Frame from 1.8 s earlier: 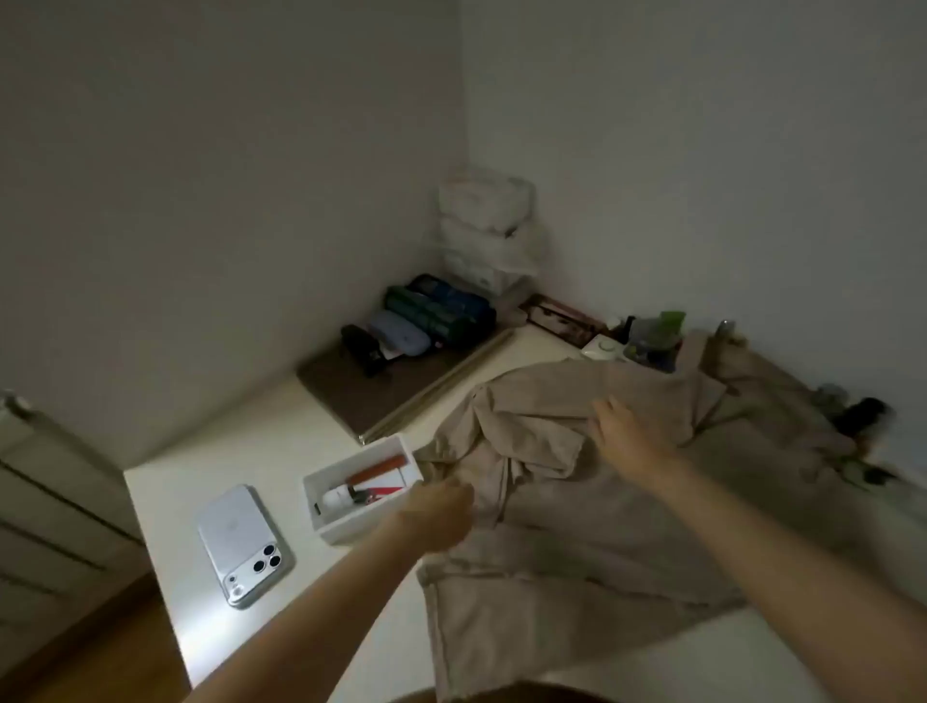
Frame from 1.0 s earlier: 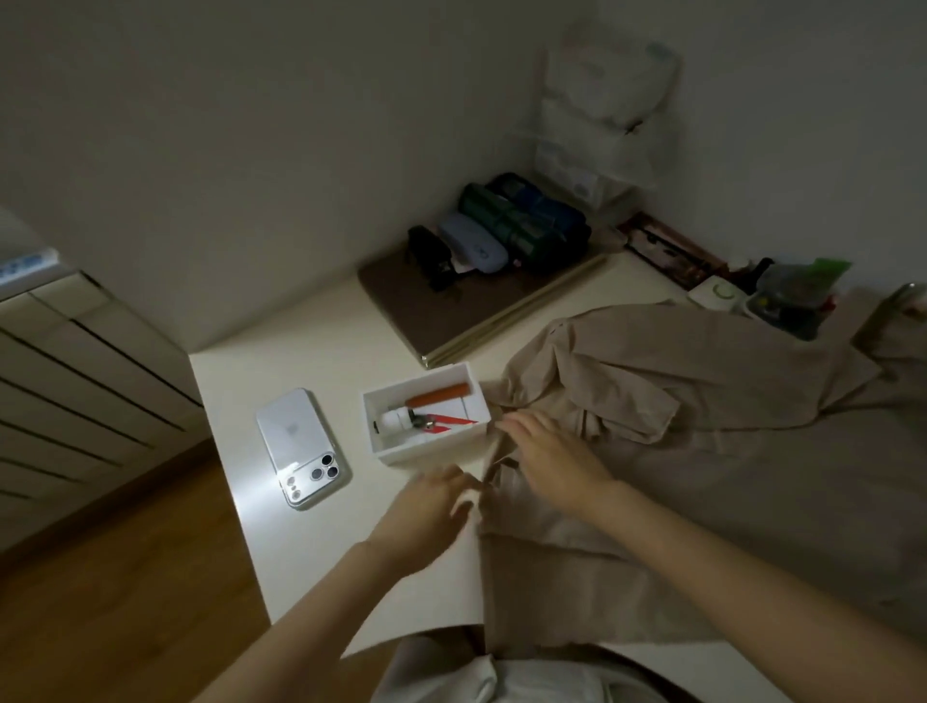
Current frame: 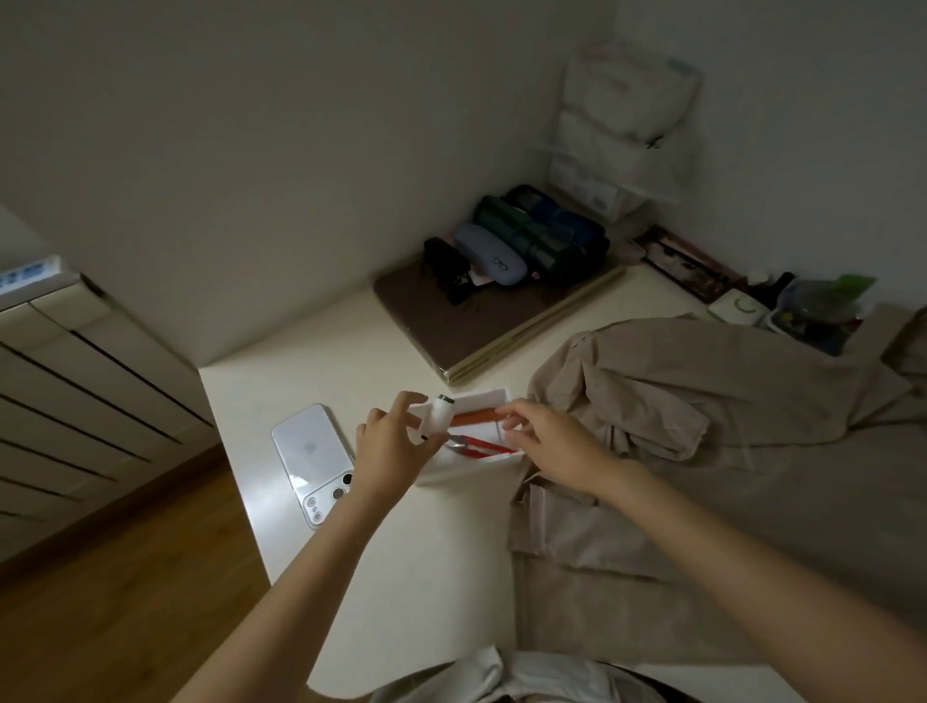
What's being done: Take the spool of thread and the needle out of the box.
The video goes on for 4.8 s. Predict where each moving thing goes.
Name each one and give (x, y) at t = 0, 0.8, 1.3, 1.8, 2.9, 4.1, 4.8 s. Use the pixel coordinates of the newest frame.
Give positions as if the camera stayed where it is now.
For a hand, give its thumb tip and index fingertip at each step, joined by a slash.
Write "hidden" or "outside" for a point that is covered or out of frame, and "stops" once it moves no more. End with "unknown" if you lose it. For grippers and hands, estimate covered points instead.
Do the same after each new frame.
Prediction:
spool of white thread: (437, 415) (462, 452) (499, 473) (500, 470) (494, 491) (510, 500) (477, 502)
left hand: (447, 426)/(425, 395) (476, 460)/(466, 425) (501, 481)/(483, 456) (499, 477)/(483, 452) (488, 483)/(475, 469) (488, 472)/(495, 481) (457, 475)/(462, 484)
right hand: (503, 426)/(492, 410) (481, 451)/(487, 447) (522, 453)/(520, 453) (528, 453)/(519, 445) (528, 484)/(524, 483) (501, 518)/(489, 505) (554, 465)/(550, 467)

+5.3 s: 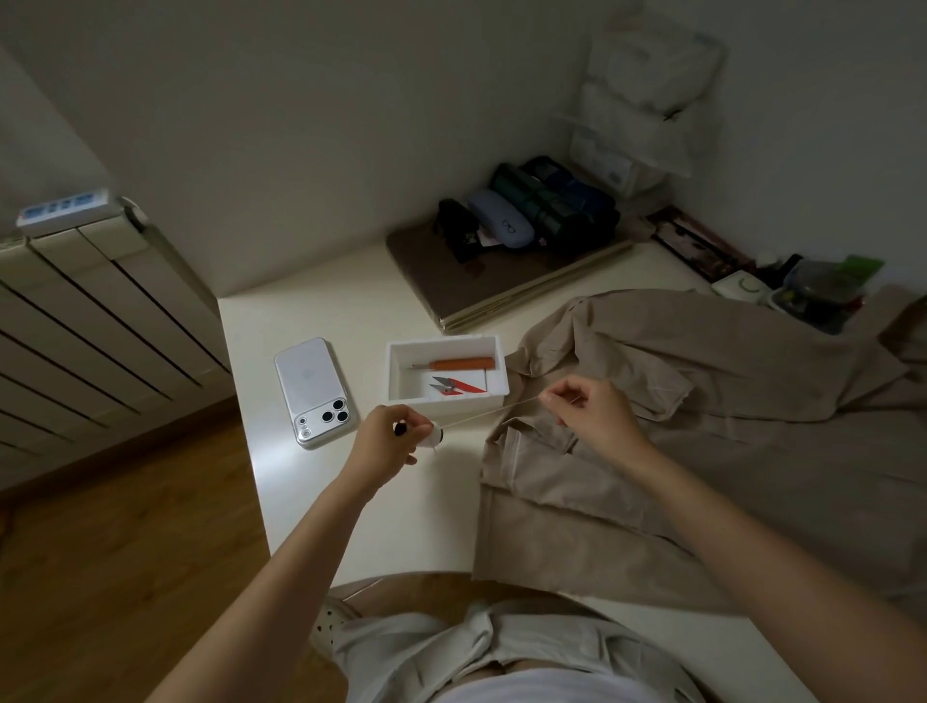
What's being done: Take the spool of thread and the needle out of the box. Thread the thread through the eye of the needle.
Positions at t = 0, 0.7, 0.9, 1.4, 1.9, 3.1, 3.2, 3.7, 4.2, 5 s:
spool of white thread: (422, 433) (395, 456) stops
sewing needle: hidden (566, 409) (558, 408) (567, 399) (462, 438) (417, 449) (418, 456) (417, 439) (421, 401) (436, 396)
left hand: (425, 425)/(427, 434) (496, 405)/(497, 403) (509, 415)/(515, 406) (482, 404)/(481, 410) (475, 406)/(477, 407) (421, 428)/(432, 422) (423, 429)/(435, 426) (421, 409)/(433, 418) (397, 384)/(401, 388) (427, 415)/(421, 424)
right hand: (541, 395)/(541, 399) (536, 404)/(536, 406) (526, 405)/(523, 407) (536, 393)/(533, 395) (497, 413)/(488, 415) (427, 434)/(426, 442) (426, 433)/(424, 443) (413, 426)/(415, 411) (430, 397)/(428, 398) (440, 387)/(435, 389)

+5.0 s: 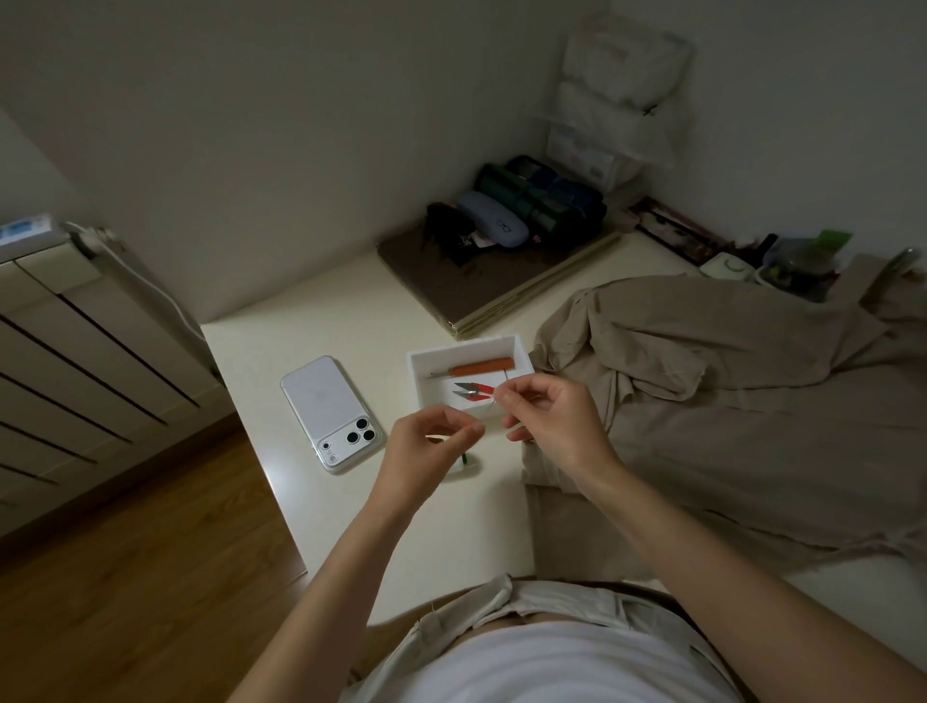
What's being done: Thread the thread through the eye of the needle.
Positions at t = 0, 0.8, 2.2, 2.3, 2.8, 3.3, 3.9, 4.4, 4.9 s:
sewing needle: (494, 400) (481, 431) (486, 441) (487, 442) (488, 443) (489, 445) (490, 449) (490, 454) (492, 458)
left hand: (482, 422)/(479, 432) (486, 405)/(492, 408) (492, 422)/(500, 431) (494, 423)/(502, 431) (495, 423)/(503, 431) (497, 425)/(503, 431) (497, 408)/(513, 408) (486, 405)/(495, 428) (457, 394)/(470, 414)
right hand: (495, 391)/(492, 393) (493, 401)/(493, 406) (495, 415)/(497, 420) (497, 413)/(498, 419) (499, 413)/(500, 420) (502, 416)/(501, 421) (497, 418)/(497, 419) (490, 422)/(489, 426) (491, 431)/(493, 431)

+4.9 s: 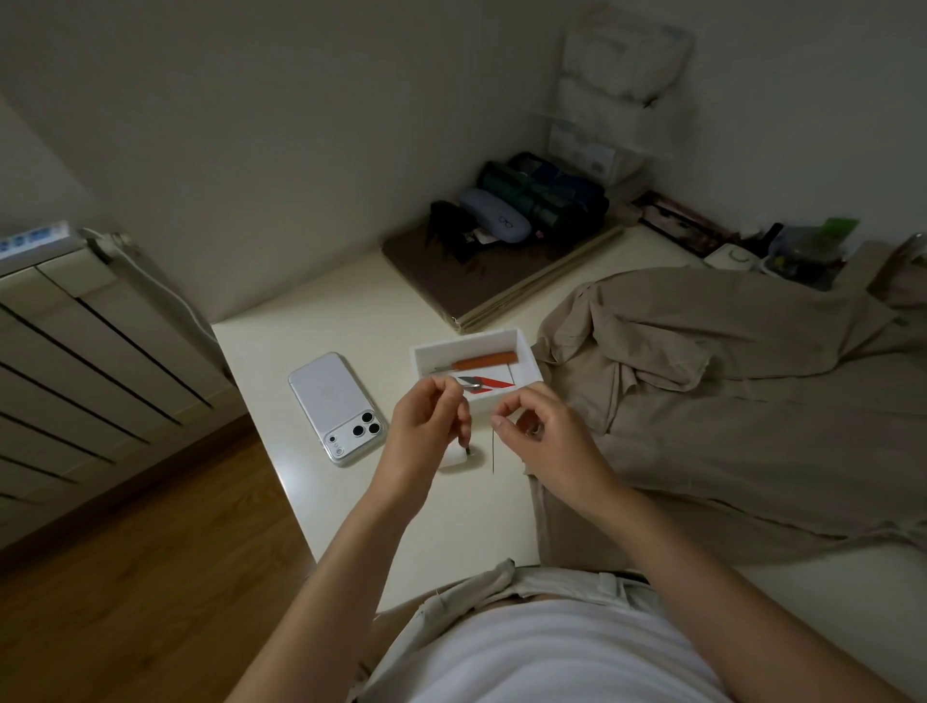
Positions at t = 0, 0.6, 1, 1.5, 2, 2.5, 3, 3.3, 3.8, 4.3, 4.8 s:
sewing needle: (492, 446) (502, 457) (482, 409) (511, 401) (501, 409) (496, 429) (473, 436) (465, 433) (477, 428) stops
left hand: (457, 383)/(469, 402) (495, 433)/(493, 448) (483, 411)/(490, 424) (441, 386)/(452, 399) (494, 392)/(506, 388) (494, 392)/(503, 398) (478, 397)/(485, 407) (472, 389)/(481, 399) (483, 391)/(494, 404) (485, 390)/(494, 401) (491, 388)/(496, 406)
right hand: (491, 419)/(493, 420) (486, 417)/(485, 419) (485, 427)/(484, 423) (524, 415)/(521, 418) (503, 413)/(499, 411) (494, 394)/(484, 377) (499, 397)/(497, 401) (522, 383)/(519, 389) (470, 398)/(470, 380) (502, 384)/(500, 385) (493, 398)/(490, 390)

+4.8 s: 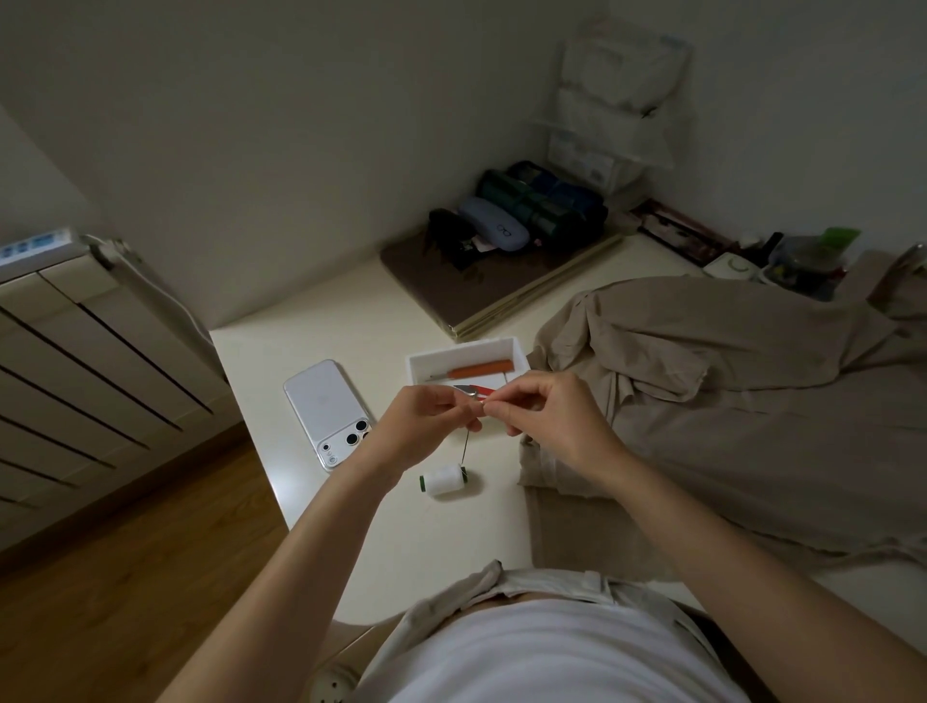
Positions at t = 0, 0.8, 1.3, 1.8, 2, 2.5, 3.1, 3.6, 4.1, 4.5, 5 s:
sewing needle: (466, 441) (472, 432) (469, 441) (469, 439) (479, 439) (482, 448) stops
left hand: (483, 398)/(488, 416) (486, 405)/(491, 401) (485, 412)/(491, 417) (476, 411)/(477, 406) (481, 415)/(482, 414) (484, 424)/(490, 424) stops

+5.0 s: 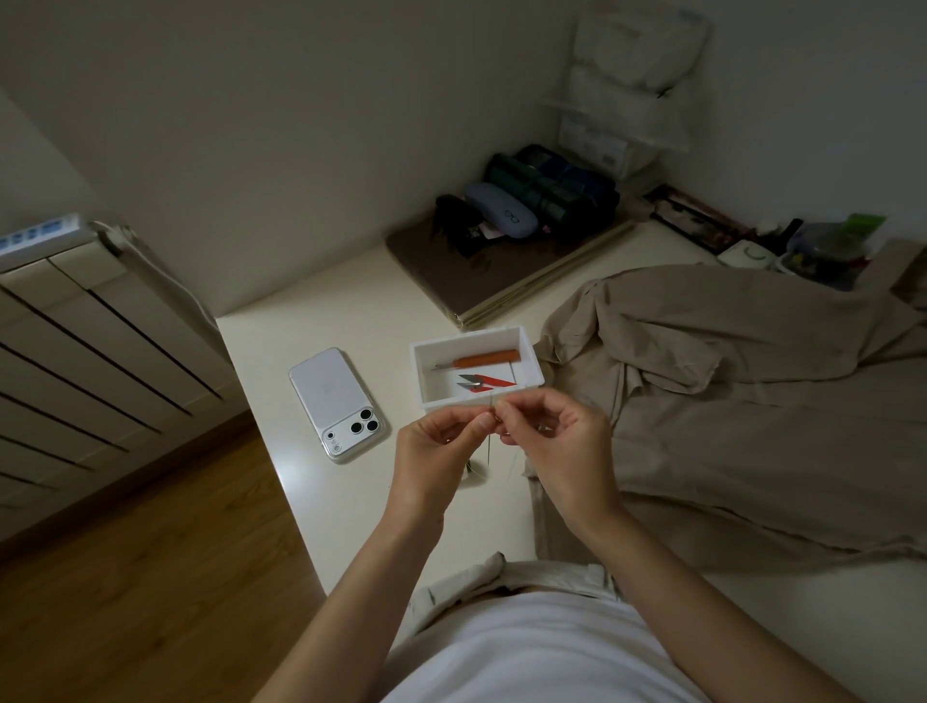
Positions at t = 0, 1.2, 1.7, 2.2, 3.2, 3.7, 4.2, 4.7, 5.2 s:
sewing needle: (488, 439) (490, 440) (488, 443) (498, 431) (494, 423) (494, 432) (489, 404) (511, 405) (548, 406)
left hand: (491, 417)/(501, 415) (496, 418)/(506, 416) (498, 422)/(505, 420) (502, 418)/(508, 418) (484, 425)/(490, 426) (476, 431)/(487, 435) (489, 411)/(496, 391) (513, 410)/(523, 388) (537, 410)/(540, 407)
right hand: (499, 409)/(496, 402) (499, 409)/(499, 401) (500, 409)/(499, 402) (499, 412)/(495, 404) (495, 415)/(492, 417) (512, 393)/(508, 391) (505, 403)/(500, 406) (512, 405)/(505, 403) (544, 418)/(538, 412)

